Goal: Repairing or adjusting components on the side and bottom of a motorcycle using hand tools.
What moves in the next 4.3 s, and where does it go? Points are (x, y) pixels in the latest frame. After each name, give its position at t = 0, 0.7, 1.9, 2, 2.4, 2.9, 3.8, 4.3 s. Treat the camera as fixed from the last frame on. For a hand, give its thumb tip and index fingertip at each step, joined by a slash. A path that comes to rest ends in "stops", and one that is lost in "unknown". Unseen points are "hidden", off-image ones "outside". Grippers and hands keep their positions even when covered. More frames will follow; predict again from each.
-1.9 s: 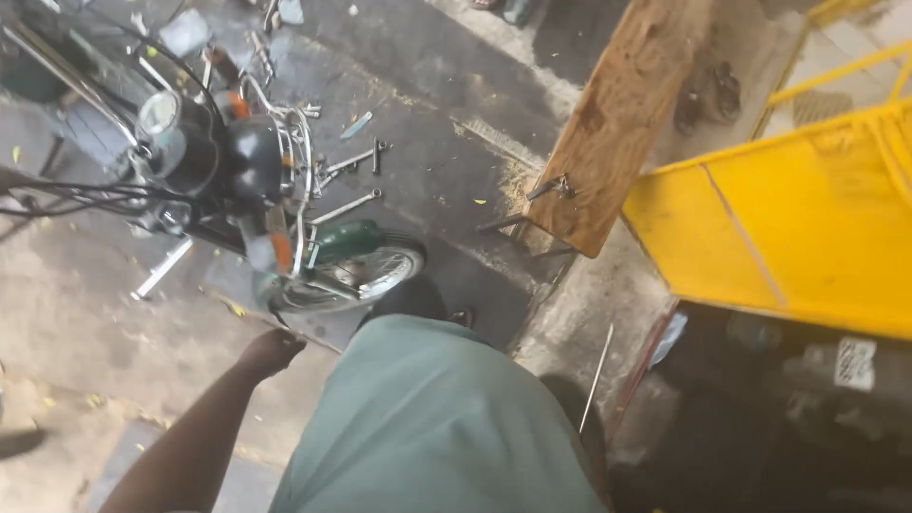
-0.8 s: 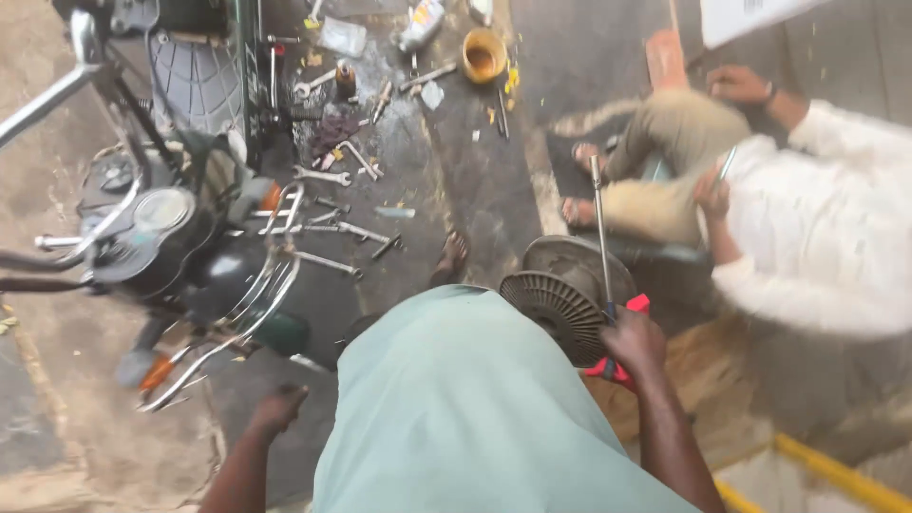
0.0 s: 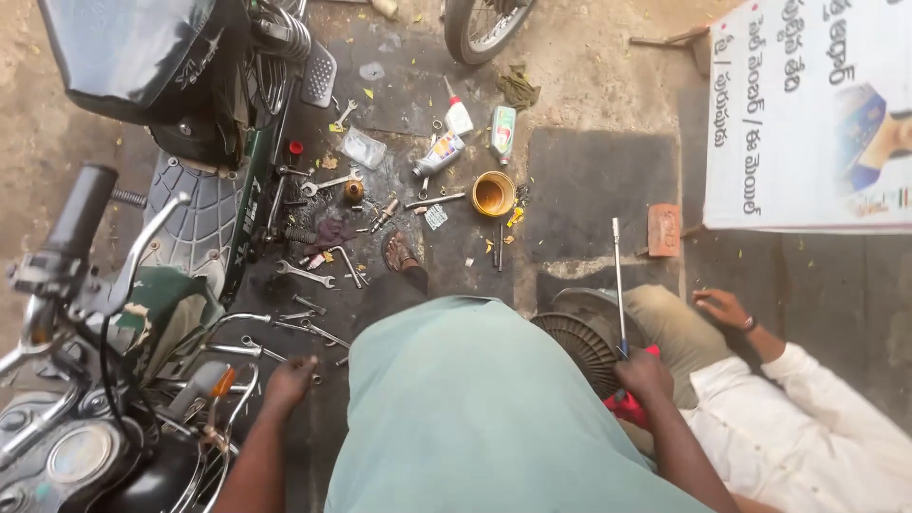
T-handle socket wrench with blue handle: (620, 296) (606, 167) (430, 123) (424, 165) (416, 209) (408, 135) (402, 85) (378, 61)
round dark spool-shaped stool: (584, 342) (582, 220) (438, 102) (441, 122) (434, 209) (427, 194) (432, 200) hidden
red cloth: (630, 402) (634, 262) (487, 65) (468, 99) (467, 191) (452, 148) (420, 127) (420, 127)
left hand: (314, 358)/(309, 363) (314, 332)/(314, 337) (385, 204)/(378, 210) (373, 200)/(367, 204) (396, 221)/(389, 218) (451, 202)/(449, 201) (398, 107)/(398, 107) (357, 46)/(358, 42)
right hand: (622, 364)/(624, 353) (620, 233)/(623, 228) (489, 97)/(484, 99) (476, 127)/(474, 129) (458, 198)/(460, 200) (435, 158)/(436, 160) (414, 90)/(412, 91) (414, 84)/(408, 80)

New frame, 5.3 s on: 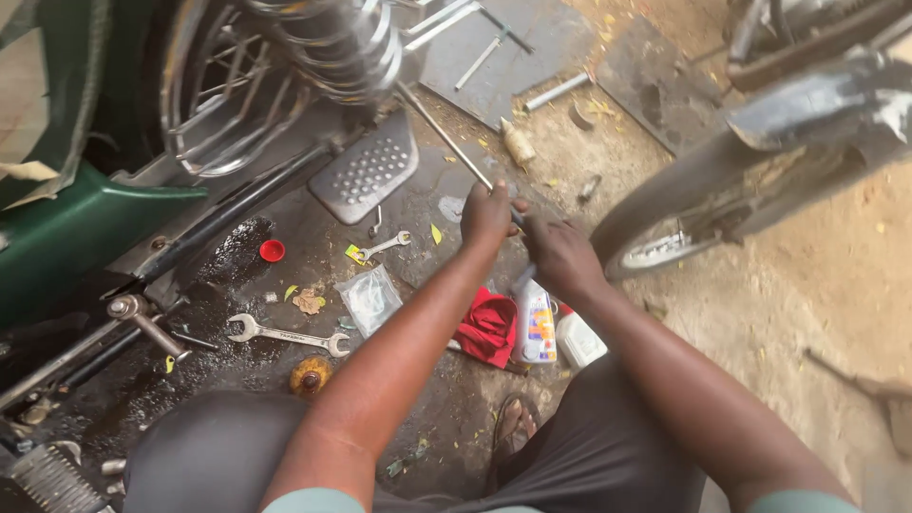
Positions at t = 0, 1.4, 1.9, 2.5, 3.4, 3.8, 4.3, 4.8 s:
left hand: (503, 179)/(506, 187) (499, 178)/(515, 192) (496, 177)/(511, 185) (490, 167)/(511, 173) (490, 171)/(507, 180) (485, 164)/(511, 176) stops
right hand: (529, 243)/(532, 230) (577, 262)/(562, 231) (547, 312)/(512, 271) (547, 288)/(534, 266) (578, 263)/(565, 240) (602, 244)/(594, 228) (585, 257)/(576, 245) (558, 279)/(547, 256)

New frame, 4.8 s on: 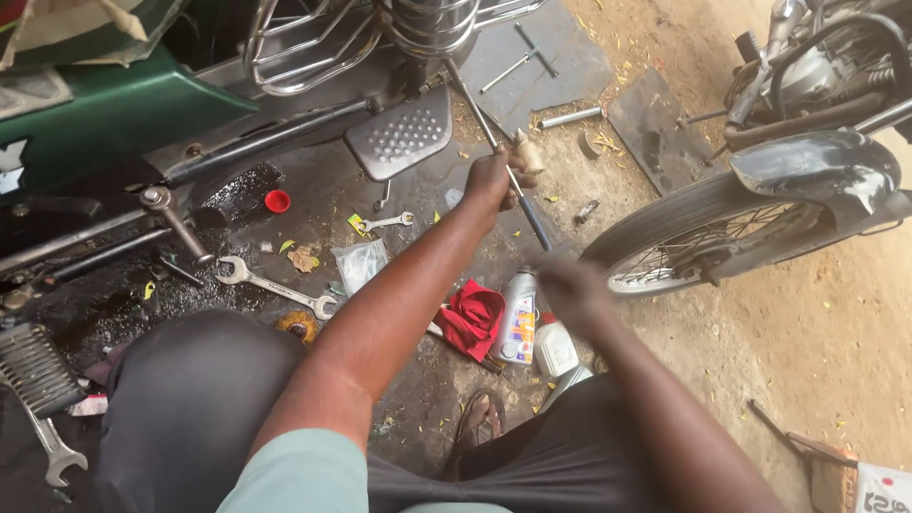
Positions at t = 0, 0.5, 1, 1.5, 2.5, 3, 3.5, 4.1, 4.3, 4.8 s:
T-handle socket wrench with blue handle: (500, 157) (485, 176) (502, 230) (386, 269) (342, 240) (282, 248) stops
left hand: (503, 146)/(523, 163) (492, 170)/(503, 190) (501, 242)/(487, 252) (440, 260)/(419, 263) (349, 215)/(352, 238) (266, 216)/(276, 218) (256, 223)/(257, 218) (257, 219)/(257, 219) (256, 218)/(255, 218) (263, 220)/(261, 223)
right hand: (553, 266)/(547, 244) (593, 203)/(597, 187) (591, 154)/(574, 158) (546, 168)/(539, 170) (376, 261)/(368, 277) (342, 339)/(344, 346) (339, 332)/(328, 358) (320, 338)/(323, 356) (320, 338)/(326, 356) (333, 330)/(328, 356)

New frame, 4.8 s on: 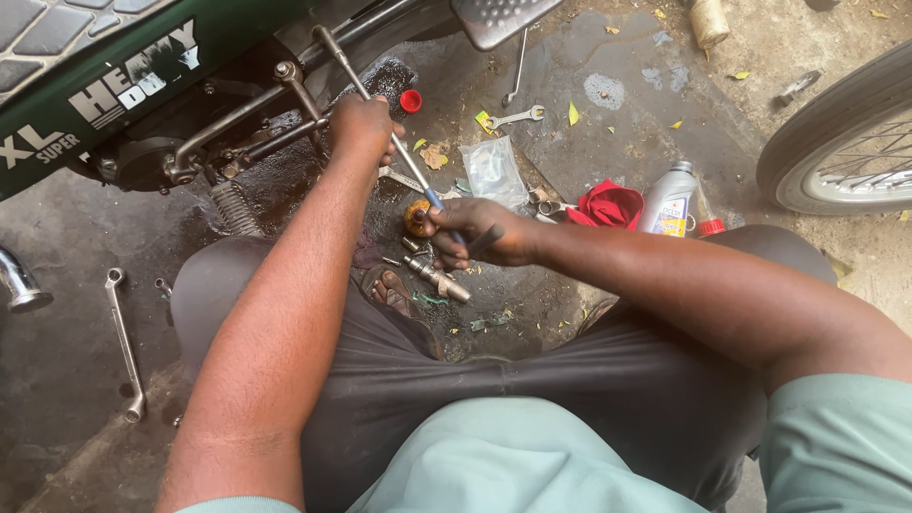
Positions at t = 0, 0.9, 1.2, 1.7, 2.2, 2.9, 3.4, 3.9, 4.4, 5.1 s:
T-handle socket wrench with blue handle: (388, 131) (386, 132) (383, 127) (383, 131) (386, 140) (407, 152) (402, 153) (403, 151) (401, 153) (451, 168)
left hand: (378, 104)/(380, 110) (371, 104)/(374, 107) (365, 98)/(375, 105) (365, 89)/(378, 96) (386, 111)/(397, 124) (397, 118)/(414, 123) (389, 109)/(407, 122) (387, 108)/(407, 120) (385, 106)/(402, 118) (462, 156)/(455, 180)
right hand: (434, 207)/(431, 232) (422, 204)/(419, 233) (420, 218)/(434, 222) (453, 221)/(450, 165) (462, 249)/(445, 200) (487, 253)/(497, 248) (484, 260)/(493, 250) (476, 297)/(472, 262) (474, 290)/(478, 277) (546, 130)/(549, 99)

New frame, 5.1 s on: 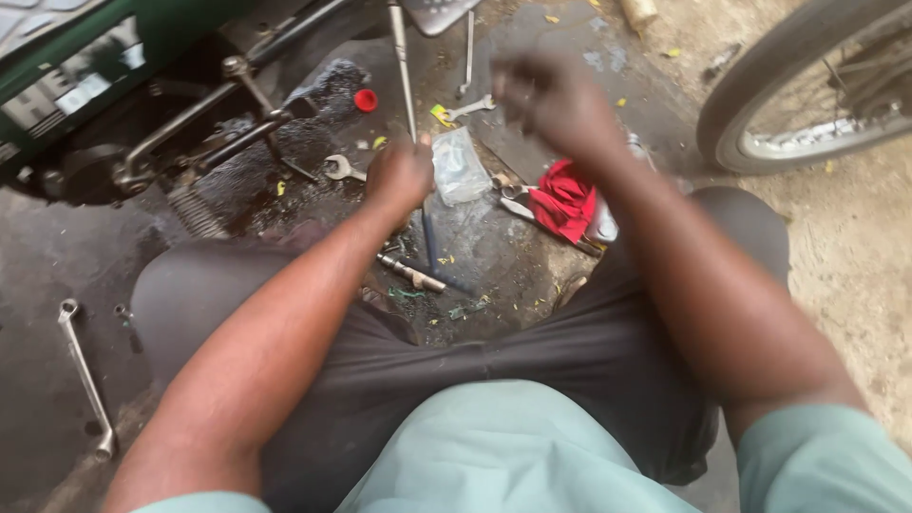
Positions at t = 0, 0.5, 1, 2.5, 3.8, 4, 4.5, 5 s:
T-handle socket wrench with blue handle: (415, 150) (476, 159) (490, 181) (483, 236) stops
small metal bolt: hidden hidden hidden outside (596, 7) (586, 10) (497, 87) hidden
left hand: (424, 137)/(421, 163) (484, 178)/(464, 181) (500, 190)/(484, 191) (427, 164)/(419, 155) outside/(589, 4) outside/(577, 7) (502, 99)/(496, 78) (461, 81)/(451, 49)
right hand: (501, 96)/(500, 67) (522, 35)/(521, 47) (584, 6)/(576, 11) outside (605, 6)/outside (592, 14)/(596, 4) (505, 84)/(505, 71) (510, 186)/(513, 172)

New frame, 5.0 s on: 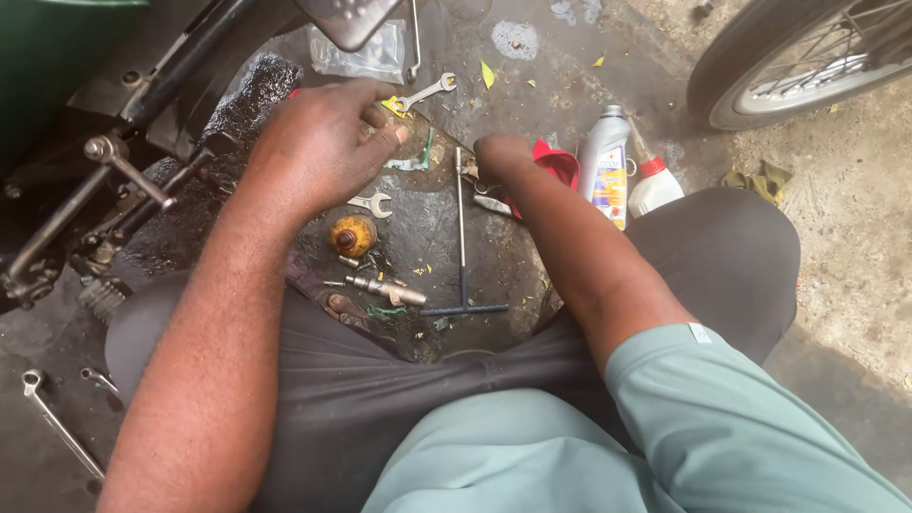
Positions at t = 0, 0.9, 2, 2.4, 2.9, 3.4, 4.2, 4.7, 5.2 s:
T-handle socket wrench with blue handle: (462, 239) (464, 218) (532, 24) (516, 14) (511, 8) (530, 17) (535, 29) (527, 41) (522, 52)
left hand: (405, 135)/(388, 90) (404, 103)/(392, 67) outside outside outside (533, 34)/(540, 62) (540, 18)/(554, 34) (524, 22)/(542, 36) (509, 27)/(531, 38)
right hand: (488, 184)/(489, 165) (466, 234)/(474, 236) (582, 137)/(571, 109) (559, 127)/(549, 90) (577, 90)/(548, 101) (594, 90)/(593, 56) (585, 174)/(591, 160) (628, 109)/(624, 94) (633, 88)/(609, 61)

